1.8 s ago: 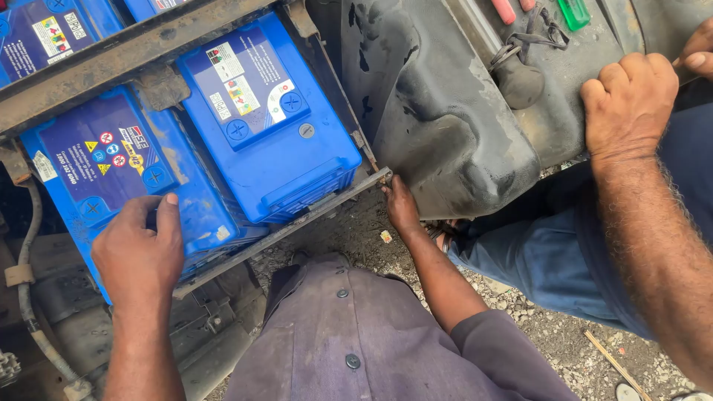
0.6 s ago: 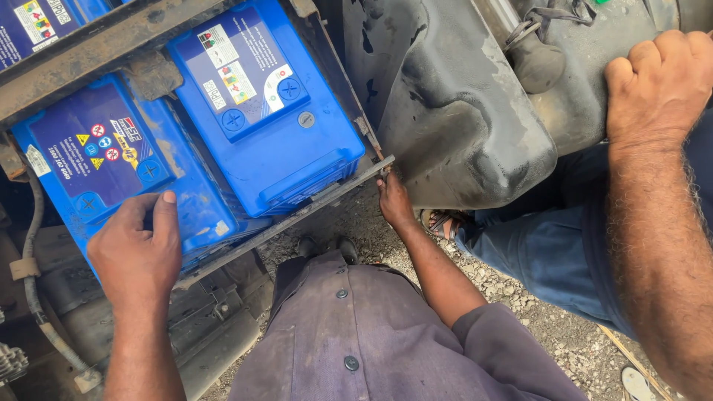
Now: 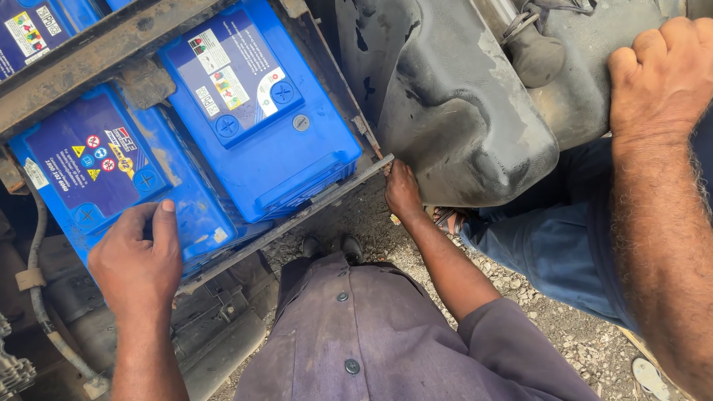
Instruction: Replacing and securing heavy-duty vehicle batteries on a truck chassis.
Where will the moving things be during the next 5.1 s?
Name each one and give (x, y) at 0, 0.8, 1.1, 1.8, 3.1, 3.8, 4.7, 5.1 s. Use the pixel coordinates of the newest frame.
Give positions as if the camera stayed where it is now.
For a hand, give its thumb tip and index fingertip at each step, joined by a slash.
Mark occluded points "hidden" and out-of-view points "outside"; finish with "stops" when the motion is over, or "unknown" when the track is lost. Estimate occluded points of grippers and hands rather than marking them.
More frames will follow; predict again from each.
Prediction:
silver open-end wrench: (388, 169) (374, 172) (365, 187) (385, 190) (376, 177) (383, 167) (376, 176) (329, 219)
left hand: (166, 203)/(161, 212) (167, 200)/(162, 207) (168, 202)/(160, 207) (172, 199)/(164, 203) (175, 193)/(165, 199) (181, 191)/(169, 200) (188, 191)/(176, 200) (185, 190)/(174, 198)
right hand: (388, 172)/(392, 167) (371, 175)/(377, 167) (360, 183)/(351, 183) (386, 181)/(381, 191) (370, 189)/(380, 191) (388, 171)/(391, 166) (370, 177)/(373, 174) (328, 216)/(328, 216)

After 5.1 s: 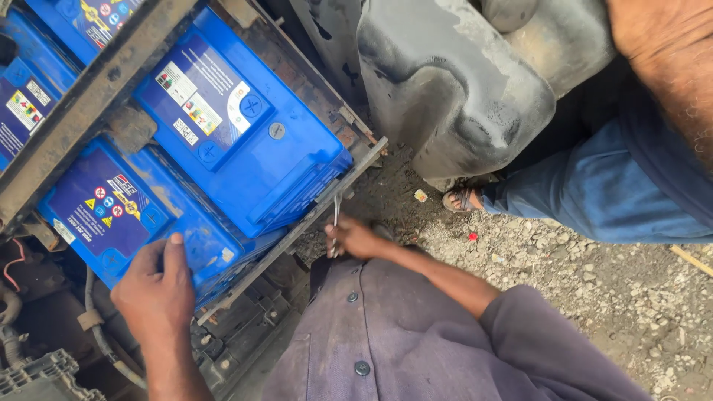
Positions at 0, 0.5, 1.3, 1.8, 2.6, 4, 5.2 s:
silver open-end wrench: (335, 221) (374, 169) (365, 188) (374, 167) (374, 164) (381, 168) (374, 175)
right hand: (334, 218)/(334, 218) (366, 179)/(371, 175) (366, 166)/(363, 172) (366, 181)/(369, 182) (369, 172)/(378, 170) (378, 174)/(385, 169) (366, 183)/(375, 183)

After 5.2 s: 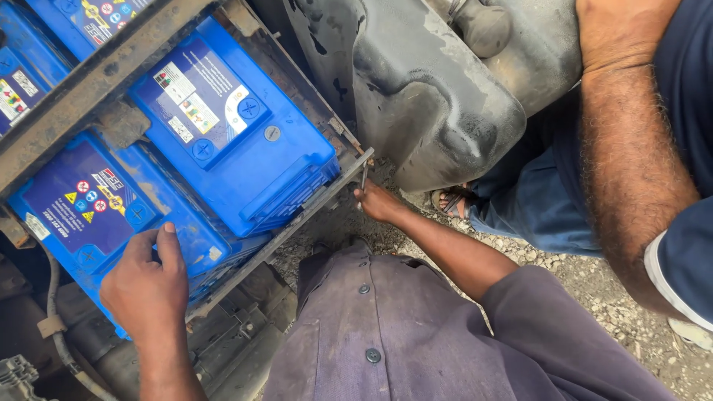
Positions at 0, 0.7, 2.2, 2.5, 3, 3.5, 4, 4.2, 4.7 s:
silver open-end wrench: (363, 184) (364, 200) (370, 181) (373, 182) (368, 182) (365, 179) (369, 195) (366, 201) (368, 182)
right hand: (356, 191)/(364, 192) (363, 183)/(361, 193) (368, 197)/(377, 192) (366, 196)/(377, 194) (360, 190)/(369, 192) (355, 187)/(362, 188) (365, 174)/(363, 184) (355, 207)/(356, 215) (359, 189)/(365, 192)

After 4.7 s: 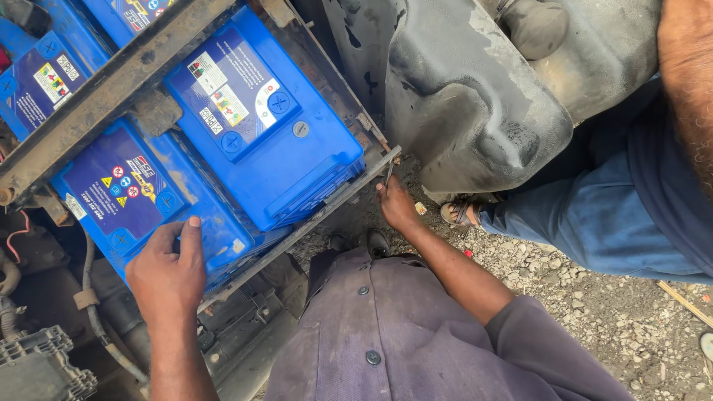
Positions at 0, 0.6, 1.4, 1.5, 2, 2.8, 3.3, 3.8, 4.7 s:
silver open-end wrench: (388, 176) (391, 189) (399, 170) (398, 167) (392, 172) (397, 163) (389, 169) (389, 167) (395, 177)
right hand: (379, 183)/(384, 185) (376, 198)/(377, 203) (397, 179)/(405, 178) (399, 177)/(409, 171) (396, 184)/(403, 176) (402, 170)/(407, 163) (380, 176)/(387, 178) (380, 174)/(387, 179) (386, 187)/(396, 191)

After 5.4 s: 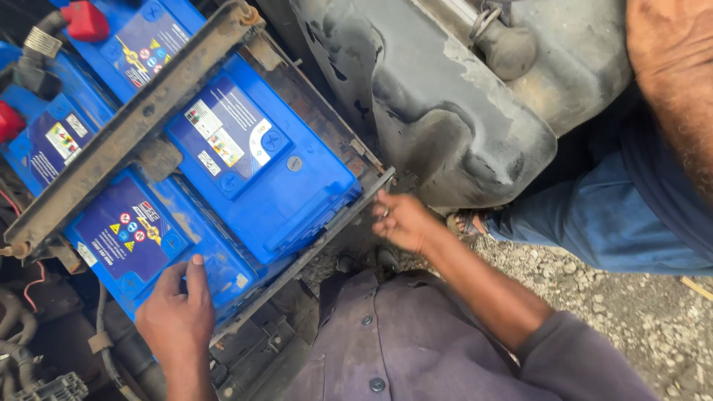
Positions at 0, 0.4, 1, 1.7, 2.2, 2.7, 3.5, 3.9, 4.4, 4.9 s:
silver open-end wrench: (384, 206) (387, 211) (384, 193) (392, 198) (388, 199) (395, 211) (393, 201) (382, 229) (407, 194) (387, 210)
left hand: (193, 261)/(185, 269) (195, 257)/(186, 265) (196, 256)/(190, 268) (199, 260)/(190, 267) (196, 258)/(193, 266) (197, 270)/(196, 274) (200, 269)/(200, 277) (199, 275)/(199, 281) (201, 277)/(202, 284) (195, 279)/(198, 289)
right hand: (376, 192)/(373, 202) (374, 220)/(376, 228) (370, 205)/(376, 209) (384, 207)/(394, 208) (379, 199)/(381, 206) (386, 219)/(389, 225) (387, 194)/(394, 193) (380, 208)/(381, 219) (397, 203)/(405, 197) (385, 183)/(384, 186)

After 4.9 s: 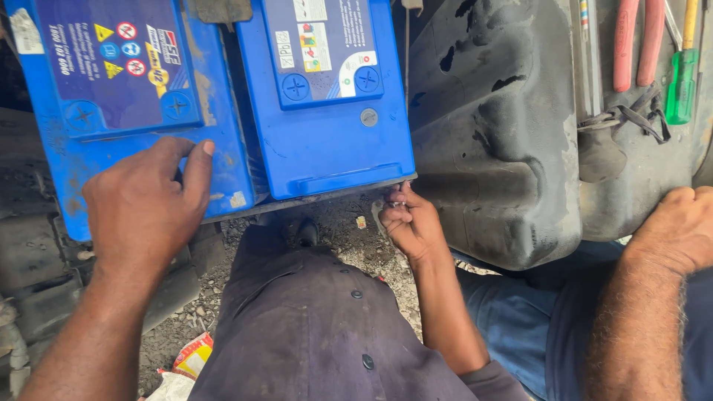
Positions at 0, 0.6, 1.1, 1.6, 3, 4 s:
silver open-end wrench: (390, 206) (391, 199) (392, 206) (384, 205) (229, 249) hidden
left hand: (207, 151)/(193, 163) (213, 144)/(198, 155) (212, 153)/(196, 155) (213, 151)/(198, 154) (246, 247)/(251, 241) (223, 231)/(189, 193)
right hand: (405, 184)/(403, 185) (382, 200)/(387, 201) (386, 204)/(380, 211) (372, 203)/(370, 205) (385, 210)/(381, 202) (428, 187)/(417, 187)

